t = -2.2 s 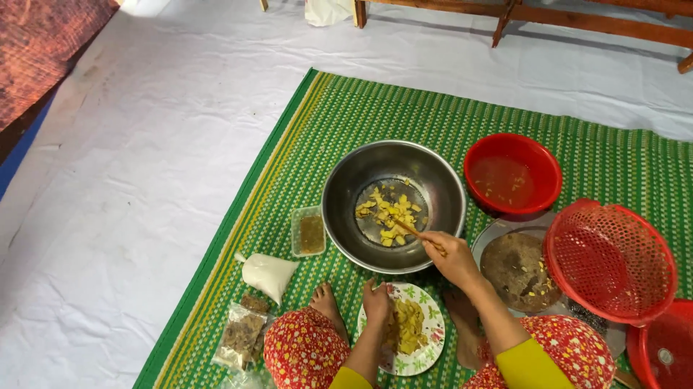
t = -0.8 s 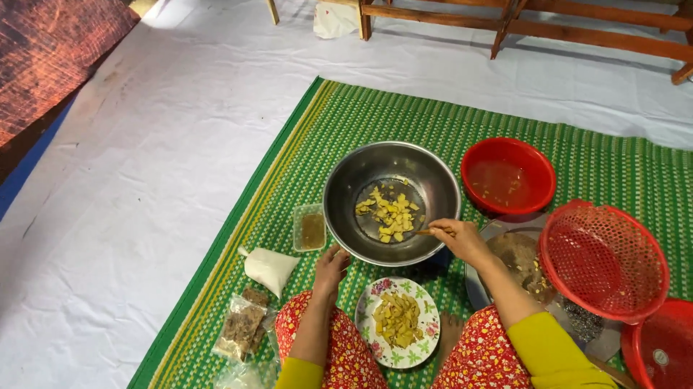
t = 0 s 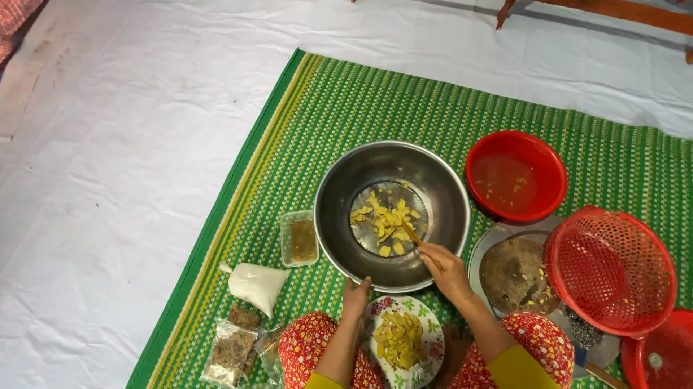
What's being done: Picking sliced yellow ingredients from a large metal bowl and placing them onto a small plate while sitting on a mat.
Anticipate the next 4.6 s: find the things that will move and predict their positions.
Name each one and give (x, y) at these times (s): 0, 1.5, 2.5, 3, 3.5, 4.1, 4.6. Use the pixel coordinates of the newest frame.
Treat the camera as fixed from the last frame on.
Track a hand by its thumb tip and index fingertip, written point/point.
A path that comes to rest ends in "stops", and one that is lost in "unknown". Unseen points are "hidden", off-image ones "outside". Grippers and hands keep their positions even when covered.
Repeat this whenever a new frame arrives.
wooden chopsticks: (418, 241) (421, 252) (405, 251) (390, 269) (400, 273) (396, 271) (388, 271)
right hand: (423, 259)/(420, 247) (424, 271)/(423, 259) (411, 274)/(407, 265) (403, 288)/(397, 278) (412, 290)/(404, 280) (409, 290)/(402, 280) (400, 290)/(394, 279)

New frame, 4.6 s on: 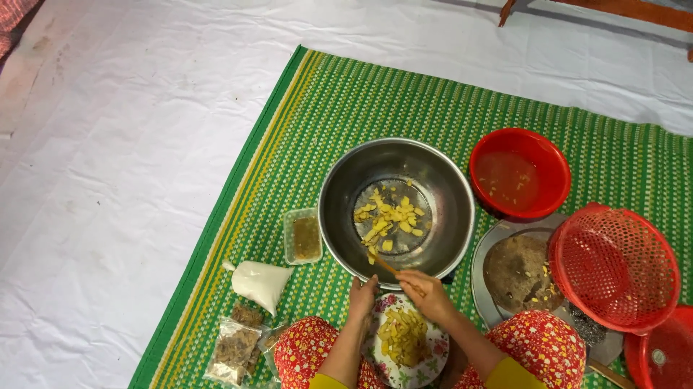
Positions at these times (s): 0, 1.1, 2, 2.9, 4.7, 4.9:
wooden chopsticks: (390, 268) (397, 236) (389, 215) (420, 234) (428, 267) (393, 272)
loose batch of yellow ginger slices: (390, 219) (384, 224) (382, 221) (385, 226) (393, 235) (390, 233)
right hand: (402, 287)/(396, 276) (405, 261)/(398, 251) (395, 237)/(391, 226) (424, 256)/(421, 245) (427, 275)/(423, 264) (403, 285)/(399, 276)

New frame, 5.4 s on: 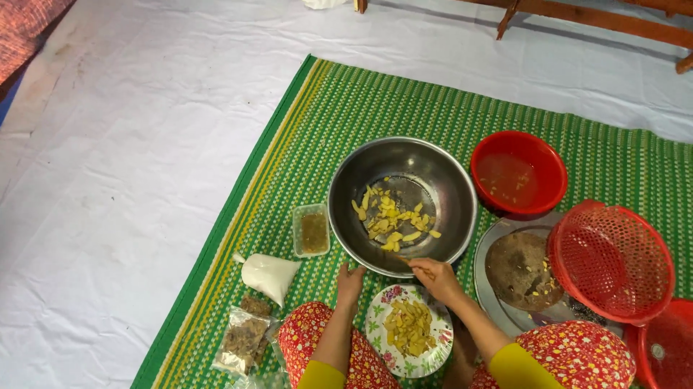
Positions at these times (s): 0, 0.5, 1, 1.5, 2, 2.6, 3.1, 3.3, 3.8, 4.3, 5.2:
wooden chopsticks: (407, 261) (405, 268) (438, 245) (411, 237) (381, 238) (365, 230) (396, 197) (387, 207) (388, 206) (392, 201) (399, 229)
loose batch of yellow ginger slices: (391, 219) (388, 224) (398, 218) (394, 216) (395, 215) (397, 212) stops
left hand: (363, 267)/(345, 264) (368, 260)/(346, 257) (366, 262)/(349, 262) (381, 266)/(364, 262) (381, 269)/(371, 261) (381, 270)/(380, 265) (381, 272)/(380, 267) (381, 270)/(373, 267) (380, 268)/(377, 264) (382, 269)/(374, 264) (382, 266)/(367, 264)
right hand: (418, 266)/(410, 260) (418, 270)/(410, 264) (444, 254)/(438, 251) (417, 250)/(412, 244) (394, 260)/(388, 249) (378, 253)/(373, 245) (399, 213)/(398, 202) (394, 219)/(391, 210) (394, 214)/(389, 208) (397, 211)/(395, 202) (409, 239)/(404, 229)

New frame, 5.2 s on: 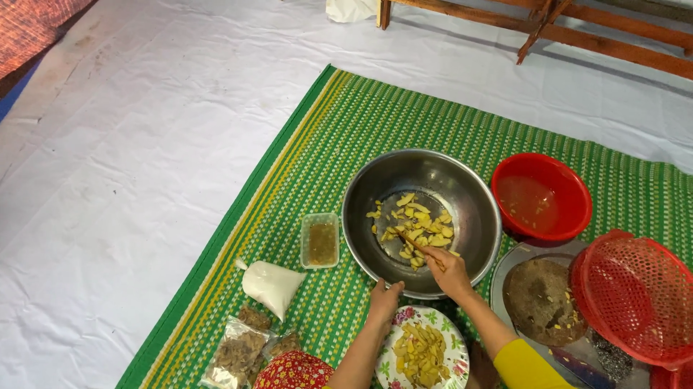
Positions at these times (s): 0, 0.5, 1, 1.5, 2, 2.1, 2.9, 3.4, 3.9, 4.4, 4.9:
wooden chopsticks: (419, 247) (428, 225) (391, 251) (427, 215) (429, 220) (422, 219) (430, 237) (443, 254) (473, 254) (456, 259) (436, 267)
loose batch of yellow ginger slices: (415, 227) (410, 229) (416, 227) (410, 227) (411, 224) (411, 226) (416, 225) (421, 226) (431, 224) (427, 215) (425, 215)
left hand: (400, 285)/(382, 282) (401, 286)/(386, 284) (400, 285)/(391, 282) (401, 285)/(385, 284) (402, 286)/(388, 284) (401, 286)/(394, 282) (403, 286)/(398, 283) (400, 291)/(393, 289) (396, 312)/(379, 308) (401, 294)/(385, 290) (399, 292)/(391, 283)
right hand: (429, 259)/(425, 248) (429, 234)/(428, 225) (400, 265)/(396, 258) (431, 232)/(430, 224) (431, 233)/(431, 223) (426, 232)/(424, 222) (433, 248)/(430, 238) (452, 272)/(446, 262) (473, 270)/(471, 262) (468, 277)/(464, 268) (452, 283)/(447, 273)

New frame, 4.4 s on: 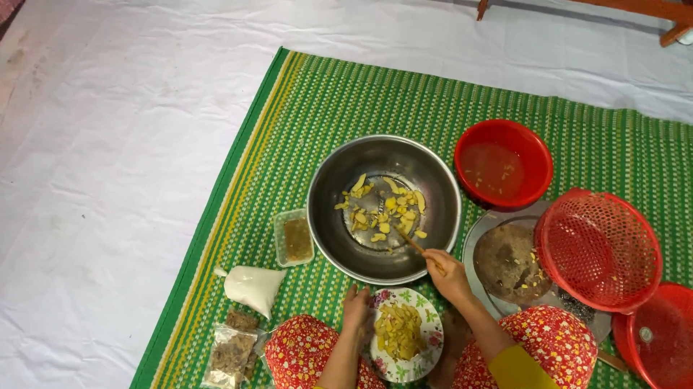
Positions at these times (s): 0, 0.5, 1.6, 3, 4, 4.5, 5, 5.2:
wooden chopsticks: (417, 247) (398, 259) (401, 247) (420, 212) (412, 222) (392, 248) (414, 226) (396, 247)
loose batch of yellow ginger slices: (386, 209) (383, 209) (385, 212) (378, 215) stops
left hand: (367, 290)/(354, 285) (367, 286)/(360, 277) (372, 288)/(367, 280) stops
right hand: (428, 264)/(424, 256) (414, 272)/(409, 263) (411, 258)/(406, 249) (425, 231)/(426, 221) (414, 233)/(412, 221) (401, 260)/(394, 249) (422, 240)/(419, 228) (412, 263)/(407, 253)

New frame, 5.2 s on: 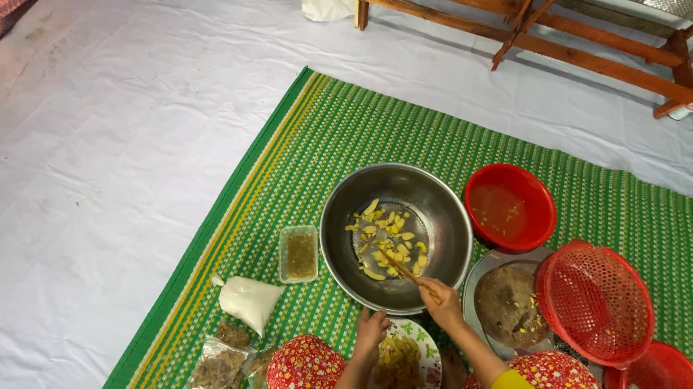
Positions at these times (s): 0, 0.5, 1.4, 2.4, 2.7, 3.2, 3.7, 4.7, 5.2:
wooden chopsticks: (407, 272) (421, 244) (405, 256) (439, 249) (428, 271) (441, 261) (394, 282) (424, 230) (385, 259)
right hand: (422, 289)/(417, 279) (428, 261)/(427, 251) (413, 273)/(409, 262) (446, 265)/(445, 256) (437, 285)/(436, 276) (443, 281)/(441, 271) (409, 299)/(404, 290) (429, 247)/(428, 239) (397, 273)/(389, 266)

